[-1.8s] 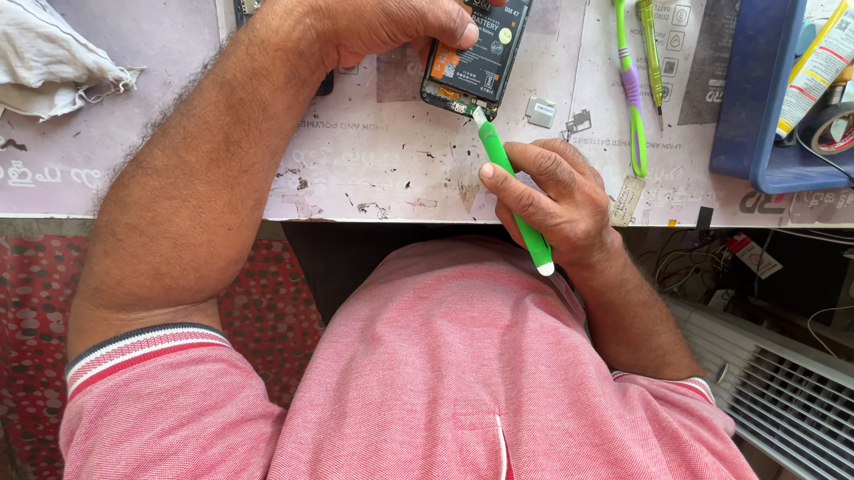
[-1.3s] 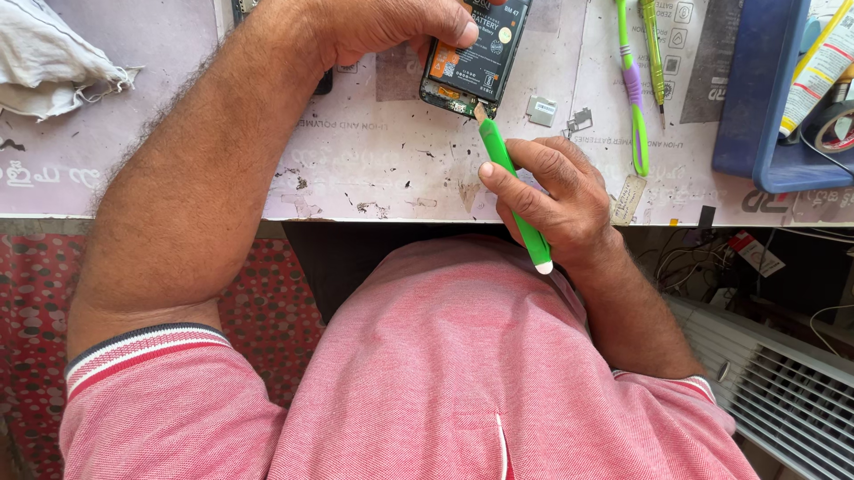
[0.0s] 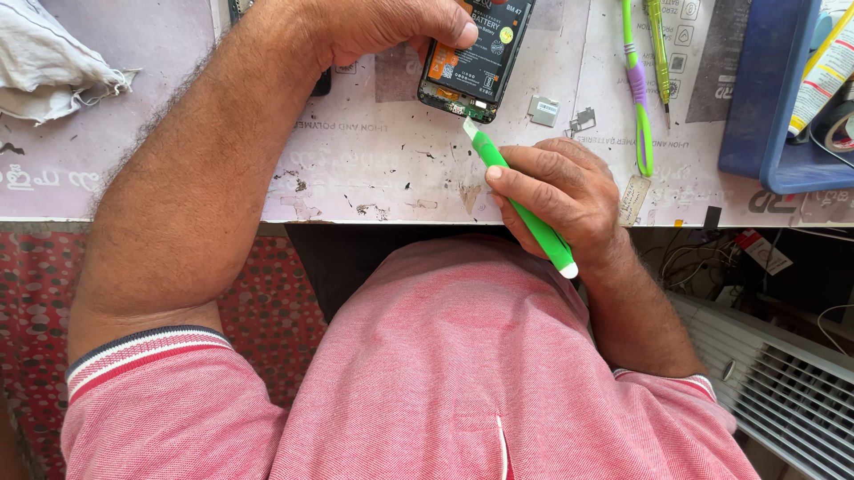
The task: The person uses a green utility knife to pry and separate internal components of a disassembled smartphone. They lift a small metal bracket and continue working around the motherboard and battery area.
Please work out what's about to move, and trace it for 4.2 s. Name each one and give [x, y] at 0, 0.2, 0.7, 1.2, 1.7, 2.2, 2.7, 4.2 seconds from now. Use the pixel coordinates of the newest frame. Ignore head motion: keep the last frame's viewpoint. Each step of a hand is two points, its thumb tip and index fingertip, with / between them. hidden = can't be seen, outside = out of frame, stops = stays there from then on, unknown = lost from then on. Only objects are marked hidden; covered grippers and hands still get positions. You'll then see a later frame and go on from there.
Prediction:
green utility knife: [520, 199] [513, 197] [534, 205] [535, 202] [536, 201] [539, 205] [561, 167] [587, 182]
opened smartphone with exposed battery: [482, 37] [481, 40] [480, 40] [480, 42] [479, 41] [481, 36] [478, 51] [472, 62]
left hand: [468, 37]/[473, 23] [470, 38]/[486, 16] [469, 40]/[472, 23] [469, 41]/[465, 28] [468, 39]/[463, 30] [460, 65]/[494, 27] [459, 84]/[493, 48] [465, 61]/[485, 30]
right hand: [499, 182]/[492, 169] [490, 183]/[484, 168] [510, 179]/[513, 168] [509, 174]/[513, 163] [512, 172]/[514, 162] [513, 178]/[517, 163] [533, 145]/[558, 122] [553, 178]/[580, 141]

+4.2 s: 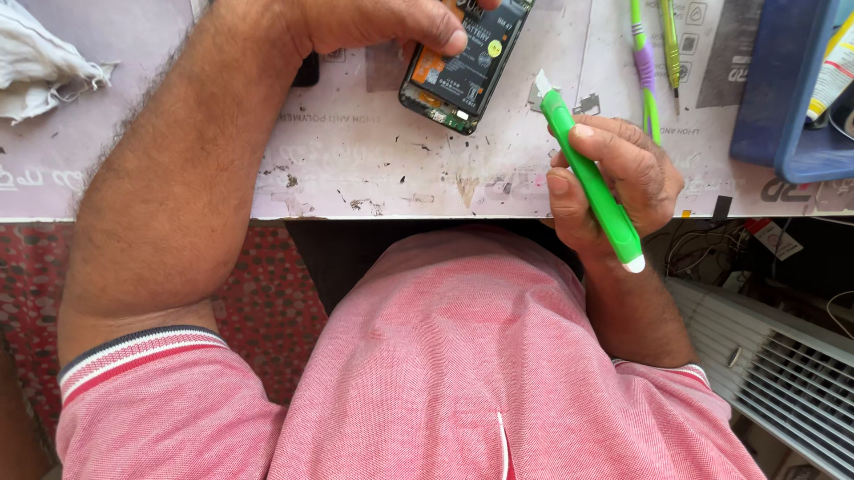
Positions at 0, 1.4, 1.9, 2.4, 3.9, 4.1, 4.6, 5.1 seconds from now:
green utility knife: [590, 173] [554, 206] [551, 205] [541, 190] [540, 193] [545, 200] [536, 203] [539, 203]
opened smartphone with exposed battery: [470, 47] [478, 40] [477, 43] [478, 41] stops
left hand: [461, 46]/[484, 11] [468, 42]/[460, 28] [466, 43]/[470, 21] [467, 41]/[470, 17] [478, 37]/[464, 28] [478, 34]/[465, 25] [476, 36]/[469, 21] [472, 40]/[469, 15]
right hand: [555, 170]/[584, 131] [526, 173]/[527, 175] [522, 174]/[525, 176] [507, 178]/[515, 179] [514, 178]/[528, 172] [525, 181]/[533, 176] [516, 185]/[514, 182] [517, 186]/[516, 182]

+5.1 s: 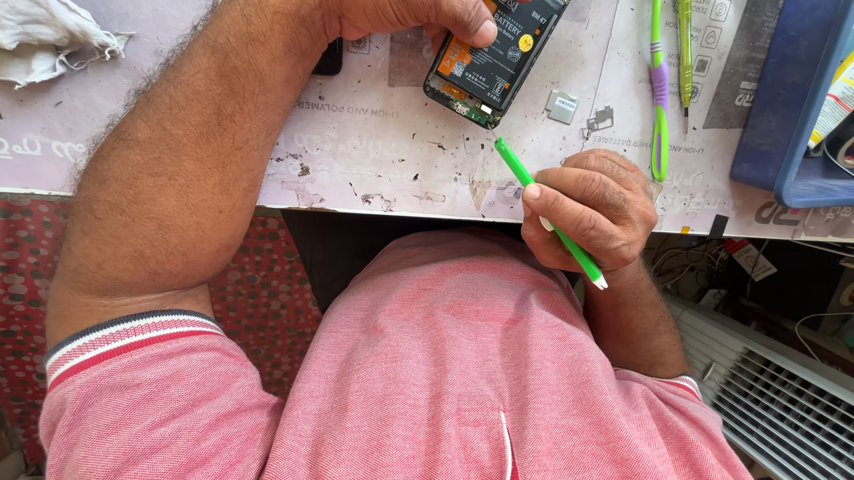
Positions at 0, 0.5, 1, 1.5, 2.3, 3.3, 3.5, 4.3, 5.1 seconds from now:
green utility knife: [548, 209] [547, 201] [553, 195] [563, 202] [564, 209] [670, 170] [671, 177] [647, 178] [637, 176]
opened smartphone with exposed battery: [500, 40] [499, 41] [501, 39] [503, 37] [509, 32] [573, 43] [569, 73] [561, 77] [551, 79]
left hand: [493, 43]/[489, 19] [495, 44]/[501, 9] [497, 43]/[492, 22] [499, 39]/[491, 23] [519, 34]/[511, 18] [560, 58]/[573, 17] [555, 90]/[565, 32] [547, 95]/[562, 39] [537, 96]/[555, 50]
right hand: [527, 192]/[529, 187] [525, 182]/[529, 177] [530, 174]/[537, 169] [541, 177]/[553, 174] [539, 187]/[555, 183] [548, 192]/[676, 169] [553, 187]/[675, 170] [547, 189]/[656, 165] [539, 184]/[643, 163]

